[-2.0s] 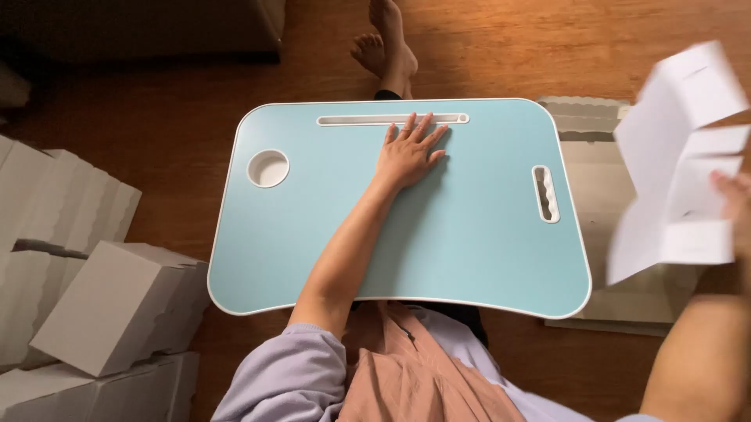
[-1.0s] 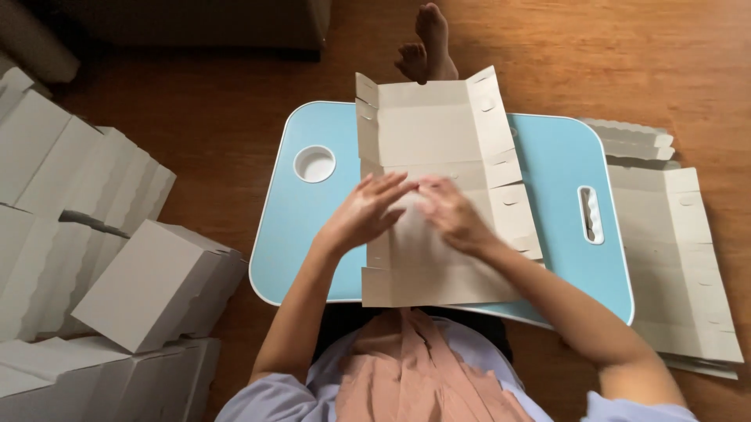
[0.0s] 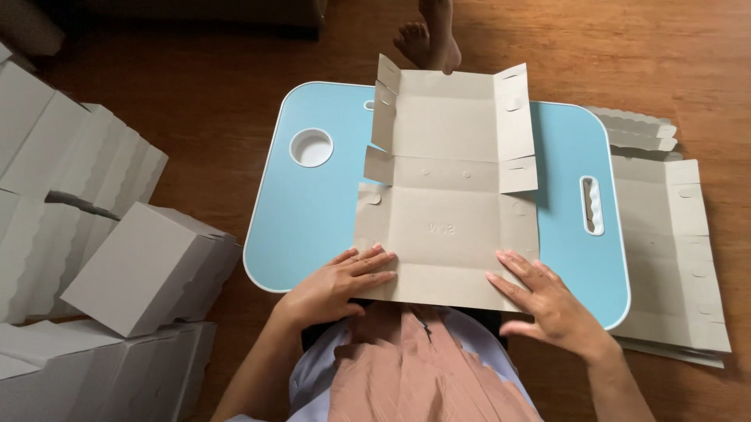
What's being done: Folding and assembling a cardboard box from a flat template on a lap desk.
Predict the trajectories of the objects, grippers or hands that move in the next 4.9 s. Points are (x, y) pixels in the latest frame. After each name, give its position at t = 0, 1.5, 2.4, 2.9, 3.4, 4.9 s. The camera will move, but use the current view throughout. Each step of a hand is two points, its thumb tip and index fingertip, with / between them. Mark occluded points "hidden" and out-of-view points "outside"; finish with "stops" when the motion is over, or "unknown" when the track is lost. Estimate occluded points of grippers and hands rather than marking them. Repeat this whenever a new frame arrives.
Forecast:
white cardboard box template: (448, 190) (453, 191) (450, 200) (450, 212) (457, 207) (454, 181)
left hand: (356, 317)/(393, 274) (434, 312)/(444, 250) (377, 291)/(394, 251) (360, 290)/(375, 267) (382, 205)/(375, 170) (465, 210)/(475, 182)
right hand: (504, 329)/(489, 272) (446, 283)/(455, 249) (514, 314)/(506, 272) (535, 318)/(525, 299) (549, 221)/(553, 210) (490, 134)/(498, 114)

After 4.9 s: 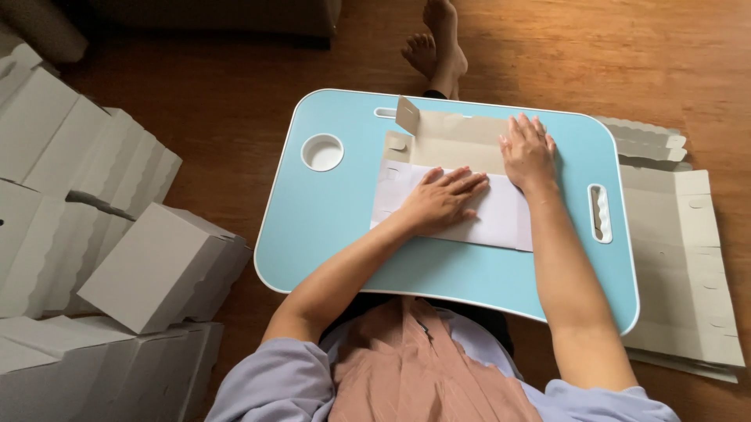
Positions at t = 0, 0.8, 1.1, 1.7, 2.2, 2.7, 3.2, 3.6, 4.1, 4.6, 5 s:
left hand: (473, 214)/(484, 186) (452, 181)/(465, 165) (437, 155)/(472, 126) (409, 132)/(412, 135) (380, 131)/(388, 133) (453, 171)/(455, 144) (454, 182)/(464, 158) (455, 183)/(466, 158) (455, 181)/(467, 160) (459, 172)/(456, 144) (460, 169)/(455, 140)
right hand: (500, 138)/(509, 119) (493, 131)/(513, 114) (488, 138)/(511, 143) (488, 155)/(497, 154) (507, 154)/(500, 149) (504, 156)/(495, 153) (525, 162)/(506, 148) (519, 165)/(520, 145) (484, 168)/(496, 145) (469, 166)/(478, 144) (467, 161)/(475, 138)

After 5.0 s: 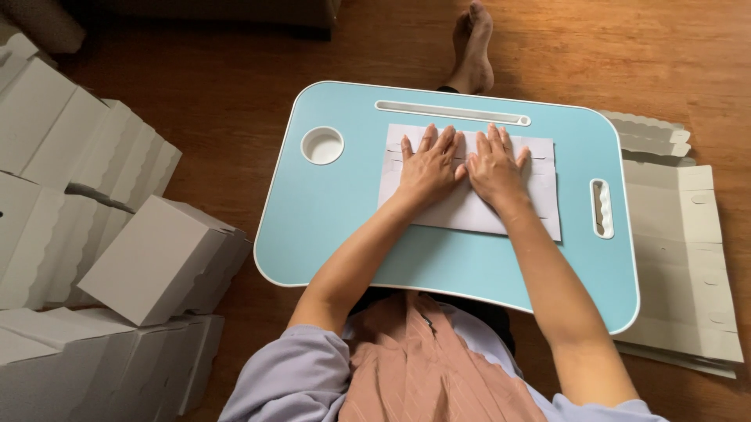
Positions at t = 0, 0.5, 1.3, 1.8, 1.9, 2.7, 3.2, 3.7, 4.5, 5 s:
left hand: (463, 165)/(458, 135) (466, 161)/(449, 130) (436, 148)/(416, 119) (432, 148)/(419, 119) (432, 148)/(419, 119) (478, 165)/(473, 134) (483, 166)/(480, 136) (481, 166)/(480, 136) (480, 166)/(479, 136) (422, 149)/(422, 123)
right hand: (471, 157)/(479, 134) (477, 154)/(489, 134) (514, 153)/(542, 136) (437, 166)/(453, 136) (433, 166)/(448, 137) (499, 155)/(525, 134) (499, 155)/(524, 133) (498, 155)/(522, 134) (492, 157)/(503, 136) (491, 158)/(502, 139)

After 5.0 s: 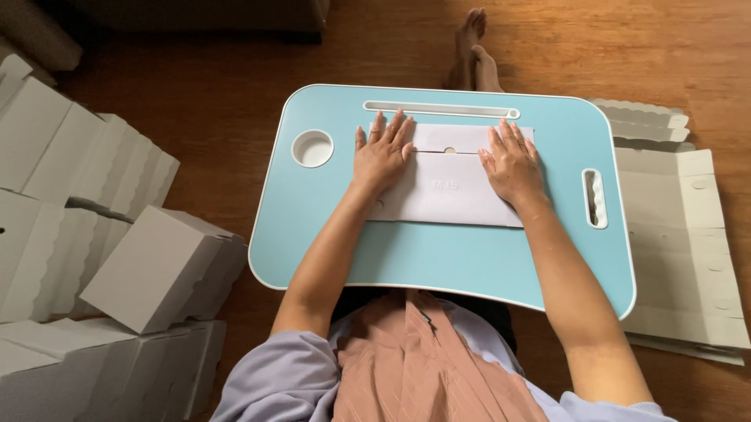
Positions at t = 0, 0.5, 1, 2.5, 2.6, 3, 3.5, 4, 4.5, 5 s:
left hand: (412, 145)/(411, 119) (409, 146)/(408, 121) (408, 146)/(408, 120) (405, 145)/(409, 120) (405, 146)/(409, 120) (405, 147)/(409, 120) (405, 146)/(408, 121) (404, 147)/(409, 121) (436, 158)/(441, 132) (451, 155)/(451, 128)
right hand: (481, 151)/(492, 130) (418, 156)/(423, 129) (457, 148)/(476, 121) (487, 144)/(502, 123) (487, 144)/(502, 124) (487, 145)/(501, 124) (411, 162)/(409, 136) (468, 149)/(479, 124) (481, 144)/(494, 122) (482, 144)/(495, 122)

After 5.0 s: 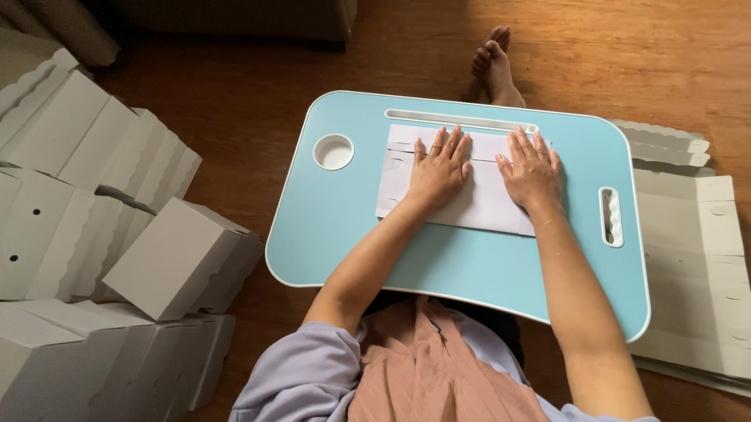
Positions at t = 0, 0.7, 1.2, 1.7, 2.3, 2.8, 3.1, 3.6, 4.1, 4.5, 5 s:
left hand: (467, 164)/(468, 137) (468, 195)/(465, 161) (422, 192)/(416, 159) (417, 191)/(415, 159) (418, 191)/(417, 157) (478, 189)/(480, 155) (457, 172)/(452, 141) (423, 153)/(411, 126) (420, 153)/(410, 127) (420, 154)/(413, 127) (418, 154)/(421, 130)
right hand: (498, 154)/(512, 134) (504, 156)/(510, 134) (499, 158)/(505, 137) (422, 185)/(425, 156) (499, 163)/(517, 140) (498, 160)/(517, 139) (497, 162)/(514, 141) (483, 164)/(499, 140) (424, 159)/(435, 133) (484, 151)/(506, 129) (497, 150)/(519, 130)

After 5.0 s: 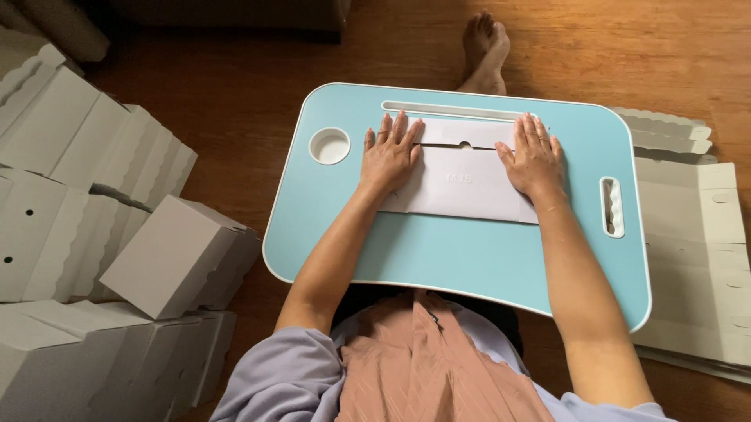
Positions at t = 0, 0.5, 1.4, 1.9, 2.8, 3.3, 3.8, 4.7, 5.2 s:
white cardboard box template: (464, 168) (466, 169) (470, 173) (474, 177) (472, 173) (478, 147) (480, 152) (471, 184) (489, 185)
left hand: (417, 148)/(420, 123) (401, 157)/(399, 122) (387, 165)/(383, 130) (389, 157)/(388, 126) (381, 144)/(383, 140) (391, 167)/(398, 159) (391, 189)/(401, 176) (379, 262)/(389, 261) (411, 265)/(424, 245)
right hand: (497, 142)/(519, 122) (499, 143)/(521, 122) (544, 169)/(567, 134) (560, 173)/(585, 135) (559, 172)/(560, 180) (580, 175)/(578, 166) (616, 200)/(587, 169) (562, 291)/(544, 278) (503, 274)/(499, 258)

